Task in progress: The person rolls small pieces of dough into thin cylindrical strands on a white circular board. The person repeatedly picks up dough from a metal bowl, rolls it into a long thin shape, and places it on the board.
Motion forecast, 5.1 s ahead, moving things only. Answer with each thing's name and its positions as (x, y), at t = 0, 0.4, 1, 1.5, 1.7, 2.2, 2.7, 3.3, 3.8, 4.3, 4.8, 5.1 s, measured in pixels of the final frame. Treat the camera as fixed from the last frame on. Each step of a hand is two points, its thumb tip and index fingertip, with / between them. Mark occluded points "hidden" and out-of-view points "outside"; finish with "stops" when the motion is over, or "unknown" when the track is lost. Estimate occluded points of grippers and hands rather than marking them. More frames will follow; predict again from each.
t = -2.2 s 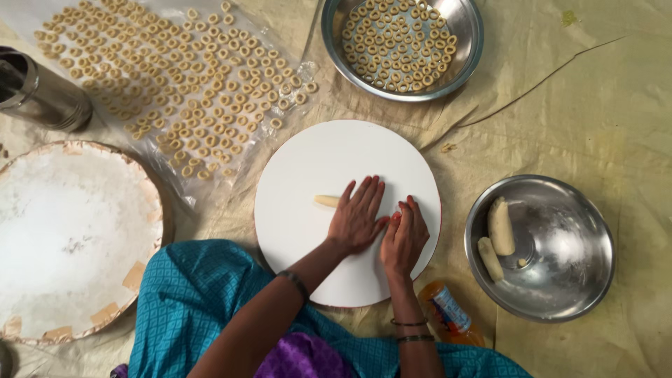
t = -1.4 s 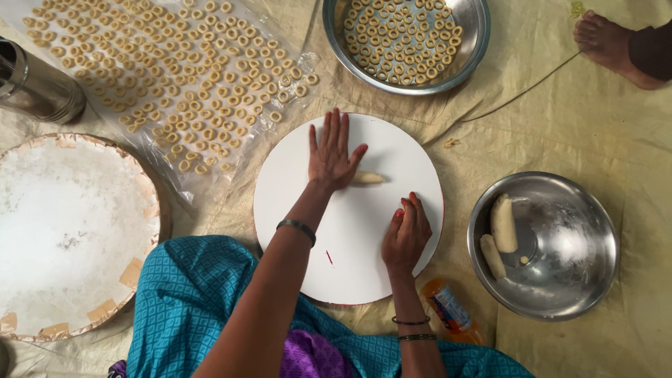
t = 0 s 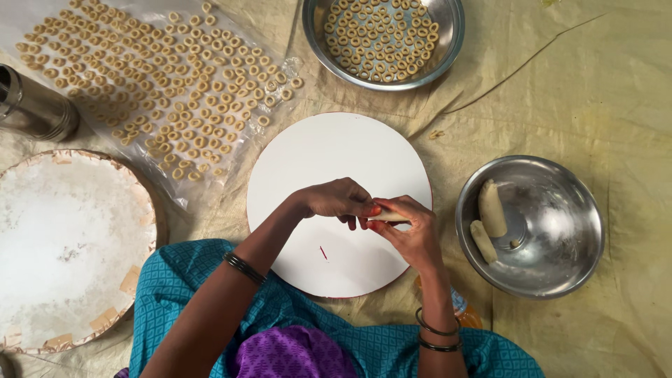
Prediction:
rolled dough strand: (382, 215) (378, 201) (362, 193) (351, 188) (354, 186) (350, 193) (344, 195) (336, 197) (334, 200) (332, 203) (356, 162) (351, 175)
short torn dough piece: hidden (402, 211) (494, 203) (500, 217) (501, 218) (473, 220) stops
left hand: (380, 211)/(369, 220) (388, 202)/(382, 211) (357, 179)/(353, 184) (338, 192)/(352, 172) (335, 194)/(354, 171) (338, 200)/(348, 185) (383, 145)/(365, 115) (354, 230)/(347, 199) (391, 142)/(374, 107) (359, 234)/(353, 199) (376, 133)/(354, 100) (369, 172)/(350, 138)
right hand: (370, 225)/(376, 200) (385, 208)/(392, 196) (486, 197)/(496, 194) (488, 200)/(502, 206) (496, 206)/(501, 199) (397, 195)/(404, 189) (390, 200)/(390, 194) stops

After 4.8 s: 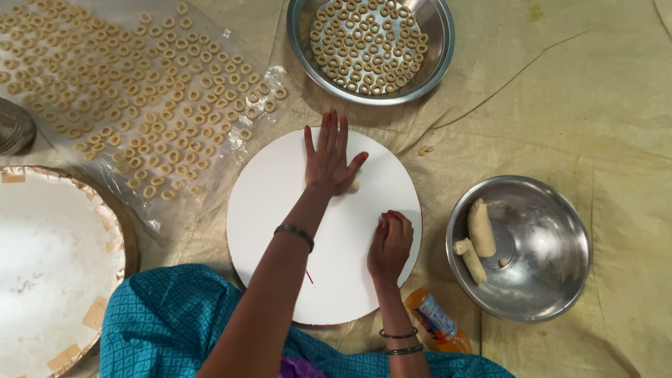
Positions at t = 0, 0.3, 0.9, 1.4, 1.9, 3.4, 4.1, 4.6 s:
rolled dough strand: (345, 186) (340, 200) (327, 230) stops
left hand: (366, 156)/(344, 119) (358, 197)/(338, 160) (288, 231)/(264, 207) stops
right hand: (382, 223)/(382, 217) (382, 226)/(382, 218) (384, 226)/(386, 218) (392, 229)/(391, 221) (390, 233)/(394, 227) (396, 234)/(394, 228) (392, 231)/(387, 224) (386, 228)/(382, 230)

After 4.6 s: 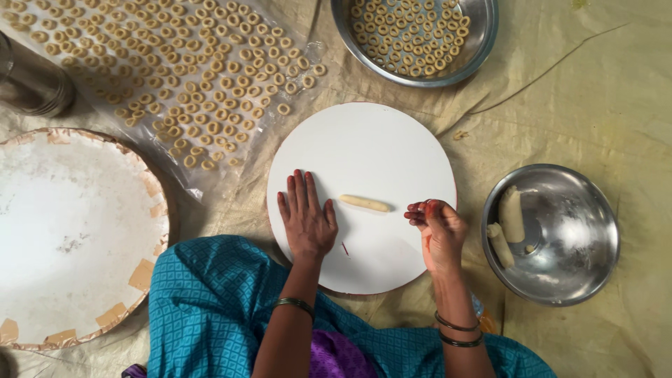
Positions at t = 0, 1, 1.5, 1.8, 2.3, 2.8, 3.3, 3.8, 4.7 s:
rolled dough strand: (365, 203) (366, 209) (367, 212) (379, 169) (374, 199) (392, 170) (379, 206) (390, 181) (384, 174)
right hand: (429, 206)/(423, 208) (357, 122)/(384, 101) (340, 235)/(360, 204) (369, 149)/(393, 126) (357, 212)/(383, 181) (391, 146)/(422, 129) (365, 221)/(385, 188) (367, 138)/(395, 116) (357, 127)/(381, 103)

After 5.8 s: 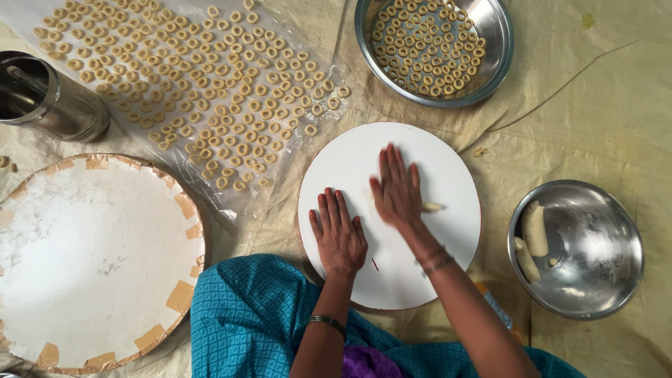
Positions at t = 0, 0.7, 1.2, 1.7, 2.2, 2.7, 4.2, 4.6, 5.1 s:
rolled dough strand: (412, 205) (410, 191) (408, 235) (414, 205) (419, 204) (419, 213) (404, 202) (402, 197) (405, 220)
right hand: (372, 176)/(385, 149) (414, 157)/(432, 131) (409, 248)/(418, 213) (417, 185)/(435, 156) (426, 184)/(443, 158) (387, 230)/(396, 197) (353, 197)/(363, 167) (384, 172)/(392, 145) (389, 223)/(401, 192)

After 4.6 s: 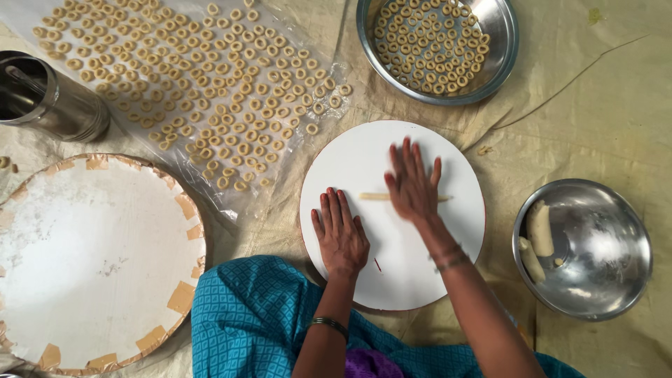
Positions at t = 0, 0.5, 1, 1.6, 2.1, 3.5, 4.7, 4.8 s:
rolled dough strand: (405, 197) (408, 220) (410, 184) (409, 214) (413, 193) (423, 225) (411, 205) (418, 205)
left hand: (355, 219)/(337, 193) (357, 218)/(338, 192) (356, 219)/(339, 193) (358, 217)/(338, 192) (359, 219)/(341, 192) (337, 193)/(324, 170) (337, 172)/(341, 157) (337, 170)/(341, 158)
right hand: (386, 172)/(395, 144) (392, 224)/(404, 192) (400, 144)/(419, 120) (419, 205)/(428, 177) (419, 163)/(435, 139) (380, 230)/(383, 199) (360, 168)/(371, 140) (375, 158)/(385, 133)

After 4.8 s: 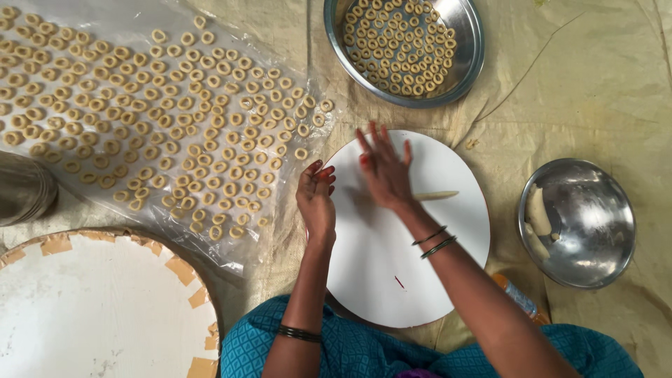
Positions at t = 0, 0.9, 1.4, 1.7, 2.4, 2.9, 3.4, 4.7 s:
rolled dough strand: (410, 196) (406, 197) (416, 232) (410, 191) (410, 199) (414, 218) (409, 198) (421, 201)
left hand: (323, 178)/(322, 164) (324, 178)/(315, 162) (330, 178)/(323, 163) (327, 179)/(321, 165) (331, 178)/(325, 164) (330, 178)/(324, 164) (340, 177)/(337, 164) (409, 206)/(409, 213)
right hand: (359, 158)/(360, 130) (399, 156)/(404, 128) (426, 225)/(428, 192) (419, 149)/(425, 124) (424, 162)/(432, 135) (385, 228)/(385, 197) (380, 176)/(385, 149) (416, 210)/(412, 197)

